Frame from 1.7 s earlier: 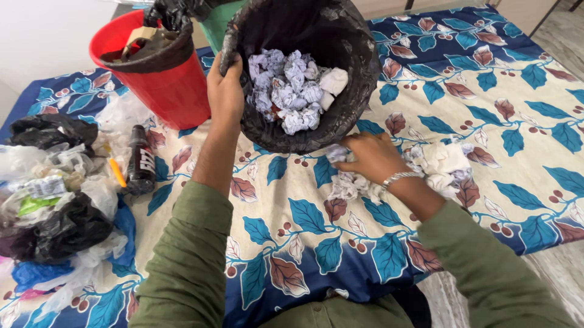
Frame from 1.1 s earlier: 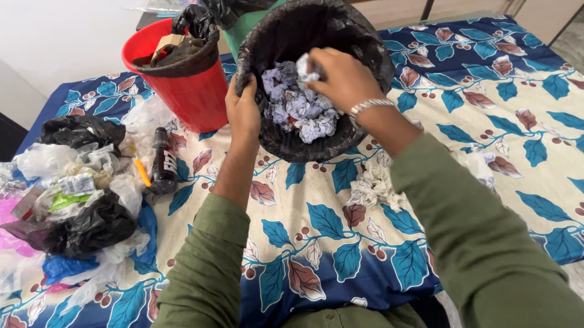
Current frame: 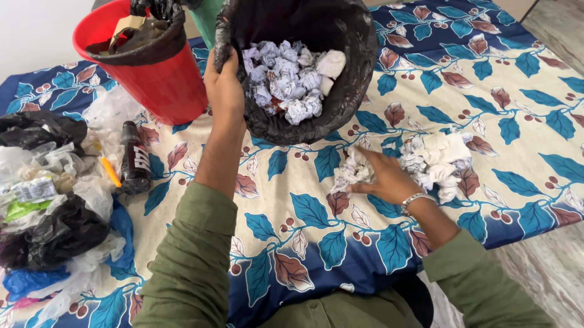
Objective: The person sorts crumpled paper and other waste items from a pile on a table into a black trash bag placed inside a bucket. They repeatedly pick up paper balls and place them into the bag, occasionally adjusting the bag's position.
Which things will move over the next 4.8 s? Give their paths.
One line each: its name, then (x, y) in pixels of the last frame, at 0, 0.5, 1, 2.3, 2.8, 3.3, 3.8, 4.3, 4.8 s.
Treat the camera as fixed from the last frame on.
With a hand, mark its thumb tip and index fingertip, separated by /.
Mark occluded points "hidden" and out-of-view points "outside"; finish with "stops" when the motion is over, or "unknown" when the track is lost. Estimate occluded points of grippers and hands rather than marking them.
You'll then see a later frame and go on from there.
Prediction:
peach bucket lined with black bag: (297, 66) (306, 67) (308, 66) (304, 64) (303, 63) (301, 66) (302, 67) (291, 59) (285, 61)
ragged white paper wad: (357, 167) (371, 156) (376, 73) (300, 42) stops
pale crumpled paper ball: (341, 180) (341, 180) (341, 180) (341, 180) (323, 187) (268, 28) hidden hidden hidden
folded white tissue: (443, 149) (443, 149) (443, 149) (443, 149) (443, 149) (443, 149) (443, 149) (443, 149) (411, 146)
left hand: (231, 49)/(235, 43) (244, 49)/(247, 42) (246, 52)/(246, 43) (238, 54)/(239, 47) (236, 56)/(239, 49) (237, 63)/(237, 54) (237, 62)/(237, 53) (229, 55)/(230, 50) (226, 54)/(229, 47)
right hand: (351, 191)/(357, 147) (374, 154)/(373, 137) (384, 81)/(375, 58) (338, 215)/(319, 186) (329, 194)/(322, 185) (269, 69)/(263, 41) (269, 73)/(266, 45) (404, 104)/(410, 82) (405, 174)/(409, 139)

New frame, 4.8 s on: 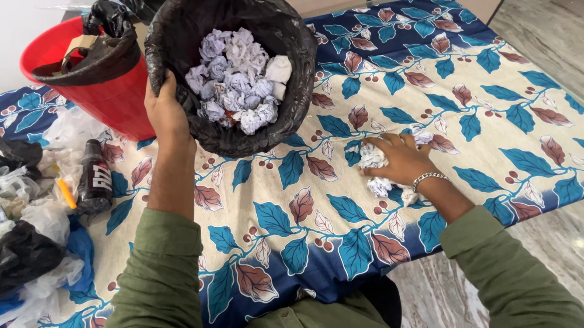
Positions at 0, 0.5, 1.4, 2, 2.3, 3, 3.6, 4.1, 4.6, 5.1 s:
peach bucket lined with black bag: (232, 75) (232, 74) (233, 76) (240, 80) (241, 80) (245, 79) (250, 80) (247, 85) (231, 89) (234, 87)
bluish-white paper ball: hidden hidden (412, 155) (409, 143) (387, 107) (254, 59) hidden hidden hidden hidden
folded white tissue: (365, 152) (344, 150) (340, 168) stops
left hand: (168, 71)/(172, 64) (166, 74)/(169, 64) (168, 78)/(172, 69) (170, 79)/(174, 73) (170, 79)/(173, 71) (174, 79)/(177, 69) (181, 82)/(180, 72) (179, 84)/(183, 78) (168, 86)/(167, 74) (174, 86)/(173, 72)
right hand: (365, 178)/(368, 143) (343, 173)/(337, 141) (405, 173)/(400, 148) (402, 158)/(407, 133) (375, 120)/(383, 98) (255, 97)/(237, 63) (211, 78)/(199, 56) (248, 95)/(246, 71) (397, 171)/(395, 141) (379, 204)/(375, 182)

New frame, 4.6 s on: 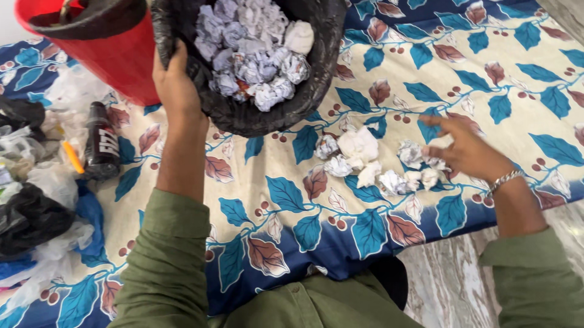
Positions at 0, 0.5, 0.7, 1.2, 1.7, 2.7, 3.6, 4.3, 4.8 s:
peach bucket lined with black bag: (248, 50) (252, 48) (254, 48) (264, 42) (275, 46) (259, 37) (261, 41) (265, 41) (271, 35)
crumpled white paper wad: (412, 155) (405, 160) (407, 157) (419, 110) (250, 28) hidden hidden hidden hidden
folded white tissue: (359, 145) (359, 145) (359, 145) (359, 145) (359, 145) (359, 145) (359, 145) (354, 101) (230, 63)
left hand: (179, 42)/(178, 28) (187, 42)/(186, 26) (187, 41)/(188, 25) (192, 36)/(196, 31) (202, 42)/(201, 32) (180, 39)/(183, 30) (188, 40)/(190, 33) (192, 42)/(192, 32) (200, 37)/(201, 28)
right hand: (420, 151)/(421, 119) (396, 186)/(394, 162) (400, 175)/(399, 160) (409, 123)/(421, 100) (250, 42)/(254, 8) (246, 34)/(250, 6) (350, 126)/(358, 104) (371, 106)/(378, 94) (236, 67)/(234, 53)

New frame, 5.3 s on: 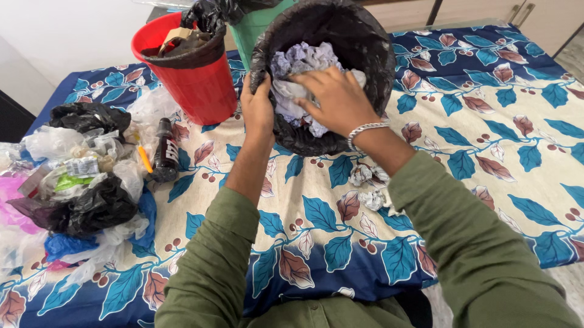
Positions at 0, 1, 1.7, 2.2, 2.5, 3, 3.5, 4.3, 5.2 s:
peach bucket lined with black bag: (323, 77) (318, 75) (318, 77) (319, 78) (319, 79) (320, 79) (317, 81) (330, 78) (291, 88)
small grey-white paper ball: hidden (392, 150) (319, 85) hidden hidden hidden hidden hidden hidden
printed crumpled paper ball: (360, 174) (360, 174) (360, 174) (360, 174) (362, 177) (366, 139) (283, 53) hidden hidden
left hand: (265, 76)/(266, 68) (261, 75)/(262, 69) (260, 77)/(262, 70) (259, 77)/(262, 69) (261, 76)/(263, 69) (261, 78)/(263, 70) (259, 83)/(261, 77) (264, 79)/(256, 64) (276, 155)/(281, 150)
right hand: (296, 104)/(295, 78) (392, 162)/(387, 142) (323, 95)/(319, 70) (354, 127)/(362, 119) (364, 183)/(357, 163) (366, 153)/(359, 127) (291, 83)/(277, 55) (385, 103)/(384, 96) (397, 191)/(402, 162)

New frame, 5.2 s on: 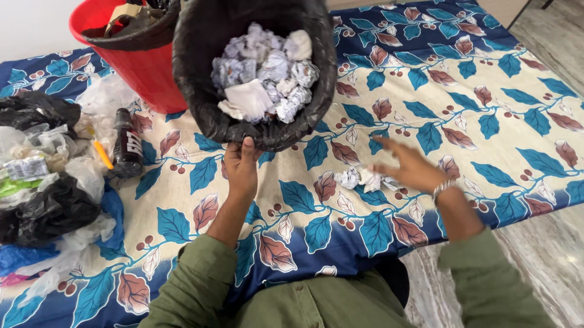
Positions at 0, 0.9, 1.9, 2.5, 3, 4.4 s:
peach bucket lined with black bag: (255, 67) (267, 71) (267, 68) (253, 66) (255, 64) (265, 72)
elongated white paper wad: (390, 180) (315, 69) (253, 55) hidden hidden hidden
small cream tissue scrap: (370, 179) (370, 179) (370, 179) (370, 179) (386, 150) hidden
small white paper ball: (348, 179) (348, 179) (348, 179) (348, 179) (348, 179) (339, 195)
left hand: (246, 140)/(251, 134) (265, 153)/(267, 152) (263, 149)/(264, 149) (255, 145)/(256, 142) (257, 145)/(258, 144) (261, 151)/(261, 148)
right hand: (368, 166)/(372, 137) (305, 79)/(317, 49) (248, 73)/(243, 42) (400, 161)/(392, 139) (381, 155)/(375, 150) (344, 207)/(336, 184)

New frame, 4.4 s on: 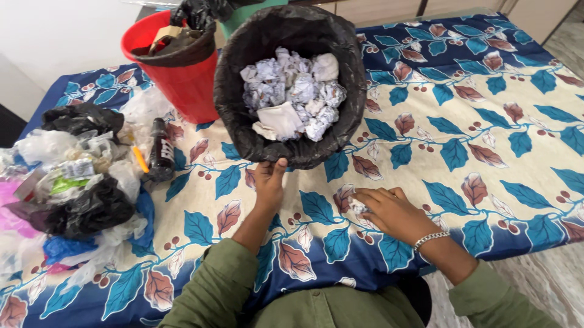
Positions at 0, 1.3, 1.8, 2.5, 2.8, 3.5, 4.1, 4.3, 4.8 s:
peach bucket lined with black bag: (290, 87) (297, 86) (301, 64) (301, 58) (301, 59) (316, 51) (349, 6) outside outside
left hand: (283, 161)/(284, 158) (285, 161)/(286, 158) (279, 125)/(283, 124) (278, 120)/(283, 122) (274, 121)/(279, 118) (242, 106)/(254, 110) (234, 131)/(232, 131) stops
right hand: (363, 218)/(356, 195) (300, 93)/(298, 67) (353, 197)/(347, 181) (354, 91)/(352, 84) (311, 58)/(307, 42) (332, 126)/(323, 117) (363, 31)/(364, 16) (359, 3)/outside outside

